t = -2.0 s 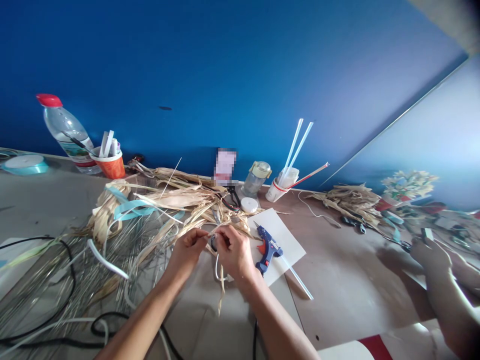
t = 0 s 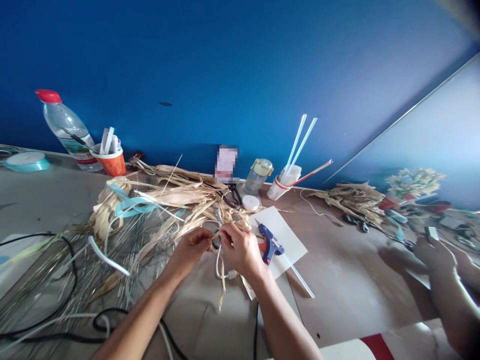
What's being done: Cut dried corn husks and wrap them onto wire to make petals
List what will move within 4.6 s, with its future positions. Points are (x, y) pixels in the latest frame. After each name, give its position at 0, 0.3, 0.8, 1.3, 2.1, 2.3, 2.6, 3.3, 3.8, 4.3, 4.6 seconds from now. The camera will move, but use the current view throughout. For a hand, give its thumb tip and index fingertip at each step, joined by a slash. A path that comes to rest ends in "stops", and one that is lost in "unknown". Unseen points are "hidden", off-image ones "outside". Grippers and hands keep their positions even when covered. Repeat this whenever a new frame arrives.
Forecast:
right hand: (225, 235)/(220, 238) (226, 235)/(221, 237) (230, 229)/(228, 226) (219, 237)/(217, 241) (222, 229)/(223, 244) (222, 230)/(220, 240) (222, 231)/(220, 238) (221, 230)/(220, 236) (220, 230)/(220, 238) (225, 226)/(219, 235) (218, 235)/(216, 239)

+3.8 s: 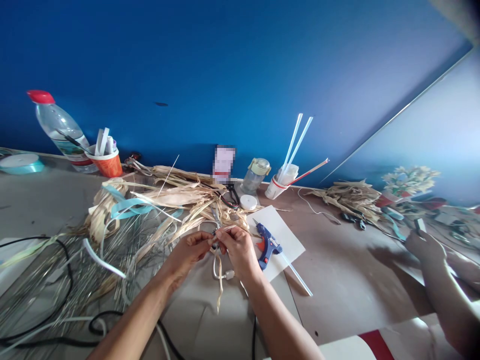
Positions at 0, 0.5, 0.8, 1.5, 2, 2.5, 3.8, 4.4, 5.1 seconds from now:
wire stem with corn husk petal: (184, 223) (182, 222) (182, 222) (182, 223) (182, 223) (182, 222) (184, 222) (178, 220) (167, 216)
left hand: (216, 239)/(215, 243) (213, 236)/(213, 240) (213, 236)/(212, 242) (214, 238)/(212, 247) (213, 240)/(213, 245) (210, 236)/(211, 239) (211, 235)/(210, 234) (202, 226)/(199, 226) (188, 219)/(185, 217)
right hand: (217, 230)/(217, 238) (222, 227)/(216, 235) (215, 236)/(213, 239) (213, 237)/(211, 240) (213, 238)/(210, 240) (217, 235)/(214, 233) (229, 228)/(227, 220) (243, 221)/(238, 218) (209, 240)/(200, 241)

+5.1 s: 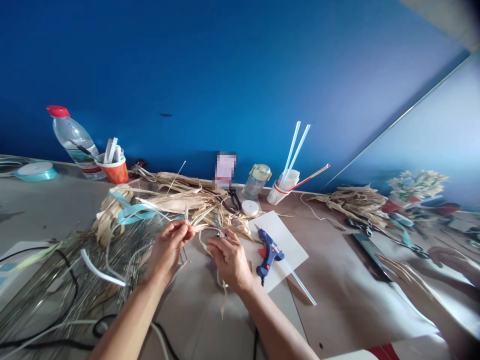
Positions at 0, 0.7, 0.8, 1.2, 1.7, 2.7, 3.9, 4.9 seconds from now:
wire stem with corn husk petal: (169, 221) (168, 221) (169, 221) (168, 222) (178, 226) stops
narrow dried corn husk strip: (224, 289) (222, 288) (224, 288) (214, 273) (213, 275) (213, 273) stops
left hand: (190, 224)/(187, 223) (191, 226)/(190, 225) (192, 226)/(190, 225) (194, 228)/(192, 227) (205, 237)/(205, 238) (205, 233)/(200, 225) (198, 232)/(204, 236) (205, 236)/(203, 237)
right hand: (210, 245)/(201, 246) (202, 248)/(204, 246) (203, 247)/(202, 247) (213, 233)/(209, 233) (211, 220)/(214, 236) (212, 220)/(215, 235) (211, 218)/(210, 235) (206, 233)/(198, 232)

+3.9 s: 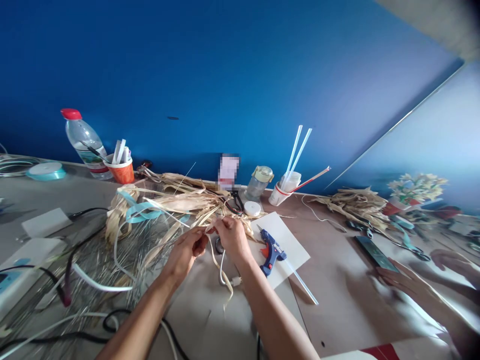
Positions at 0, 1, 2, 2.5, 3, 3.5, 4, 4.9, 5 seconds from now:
left hand: (204, 231)/(210, 234) (210, 235)/(208, 235) (209, 234)/(206, 233) (208, 234)/(206, 234) (208, 231)/(204, 230) (203, 227)/(197, 227) (208, 231)/(204, 230) (214, 235)/(209, 236) (215, 235)/(209, 236)
right hand: (216, 217)/(216, 234) (212, 232)/(203, 230) (213, 234)/(206, 235) (212, 231)/(208, 236) (211, 236)/(208, 233) (230, 221)/(231, 216) (215, 229)/(210, 228) (213, 230)/(208, 233) (213, 229)/(208, 233)

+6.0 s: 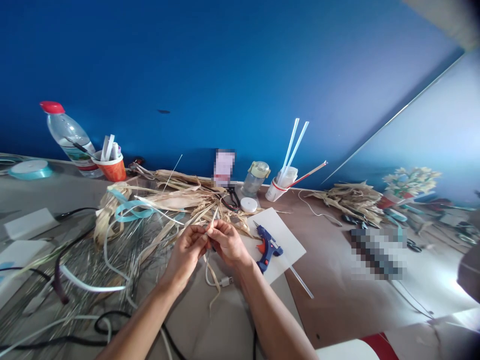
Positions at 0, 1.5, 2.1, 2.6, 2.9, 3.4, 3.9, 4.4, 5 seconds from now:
left hand: (211, 235)/(206, 233) (206, 231)/(207, 230) (208, 232)/(209, 238) (210, 234)/(212, 238) (210, 236)/(211, 236) (211, 236)/(214, 237) stops

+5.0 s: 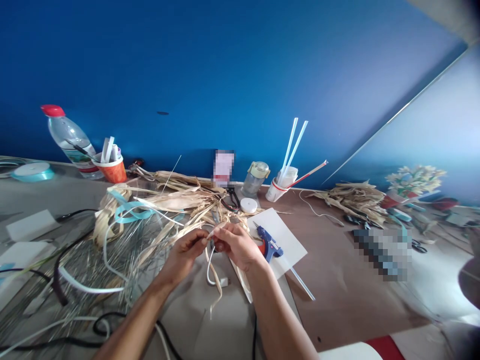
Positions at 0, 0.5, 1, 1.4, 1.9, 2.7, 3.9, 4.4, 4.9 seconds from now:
left hand: (210, 239)/(212, 241) (210, 242)/(215, 242) (202, 239)/(206, 238) (207, 238)/(209, 240) (207, 241)/(211, 242) (195, 226)/(195, 227) (204, 232)/(201, 224) stops
right hand: (214, 229)/(215, 238) (217, 229)/(219, 236) (236, 216)/(238, 227) (212, 227)/(214, 237) (218, 228)/(221, 233) (220, 217)/(221, 229) (200, 232)/(199, 238) (203, 232)/(198, 234) (203, 232)/(197, 238)

